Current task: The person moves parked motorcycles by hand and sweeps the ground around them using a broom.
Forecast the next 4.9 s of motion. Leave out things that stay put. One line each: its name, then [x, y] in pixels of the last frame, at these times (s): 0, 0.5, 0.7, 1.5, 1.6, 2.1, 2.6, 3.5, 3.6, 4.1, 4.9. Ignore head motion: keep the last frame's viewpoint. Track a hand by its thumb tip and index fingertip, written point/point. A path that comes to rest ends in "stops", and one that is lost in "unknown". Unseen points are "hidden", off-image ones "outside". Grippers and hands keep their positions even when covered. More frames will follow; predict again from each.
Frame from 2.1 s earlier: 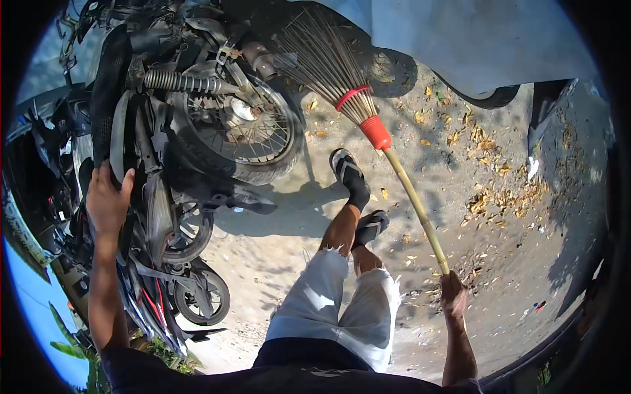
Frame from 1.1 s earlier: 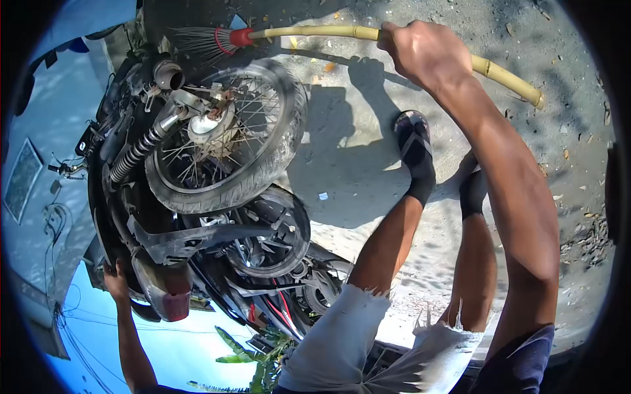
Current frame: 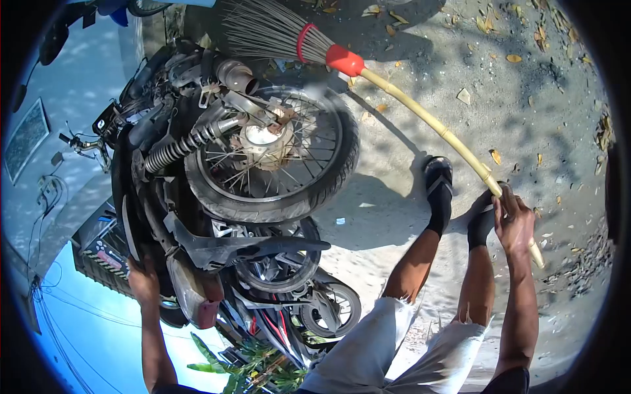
stick broom with bamboo handle and red collar: [375, 79] [369, 68] [411, 119] [428, 213] [388, 170] [533, 234] [399, 155] [388, 98] [481, 105] [345, 68] [384, 111]
left hand: [146, 257]/[135, 254] [150, 262]/[128, 249] [147, 260]/[132, 248] [143, 256]/[132, 245] stops
right hand: [497, 196]/[503, 184] [470, 210]/[477, 204] [486, 299]/[497, 292] outside/[485, 391] [483, 368]/[497, 353] outside/[525, 393] [522, 311]/[532, 292] [578, 239]/[585, 216] unknown

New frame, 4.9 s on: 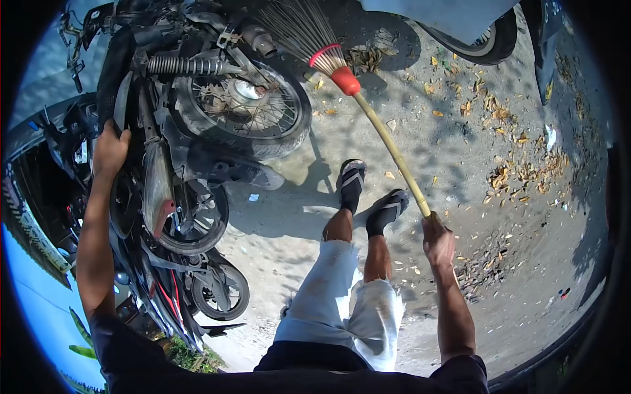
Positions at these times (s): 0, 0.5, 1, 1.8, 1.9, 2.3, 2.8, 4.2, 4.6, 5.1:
stick broom with bamboo handle and red collar: [363, 102] [356, 93] [352, 87] [387, 174] [396, 176] [477, 250] [464, 245] [418, 227] [404, 212] [419, 192]
left hand: [124, 130]/[109, 120] [124, 130]/[109, 119] [125, 129]/[111, 120] [125, 128]/[111, 119] [124, 127]/[111, 118] [125, 127]/[112, 119] [124, 128]/[111, 120] [176, 122]/[171, 96] [396, 235]/[408, 231] [410, 208]/[413, 204]
right hand: [426, 222]/[431, 213] [421, 179]/[424, 174] [409, 198]/[413, 192] [436, 292]/[439, 291] [442, 286]/[445, 286] [467, 368]/[470, 367] [472, 346]/[474, 349] [405, 319]/[409, 319] [419, 292]/[424, 291] [414, 296]/[419, 292]

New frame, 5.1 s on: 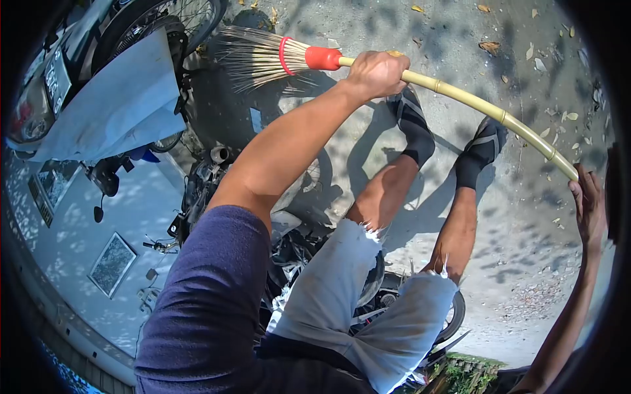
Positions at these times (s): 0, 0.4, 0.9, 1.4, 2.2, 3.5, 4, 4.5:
stick broom with bamboo handle and red collar: [353, 63] [307, 78] [264, 29] outside [323, 2] hidden hidden hidden
left hand: [402, 79]/[396, 71] [347, 80]/[344, 76] [306, 12]/[297, 11] outside outside unknown
right hand: [574, 179]/[579, 162] [539, 106]/[544, 93] unknown

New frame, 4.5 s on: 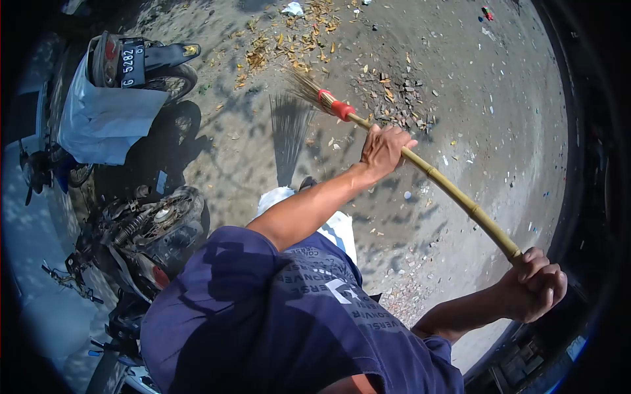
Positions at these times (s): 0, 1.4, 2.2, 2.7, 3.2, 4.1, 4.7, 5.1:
stick broom with bamboo handle and red collar: [360, 121] outside outside outside outside outside hidden hidden
left hand: [410, 147]/[400, 149] outside outside outside outside outside unknown

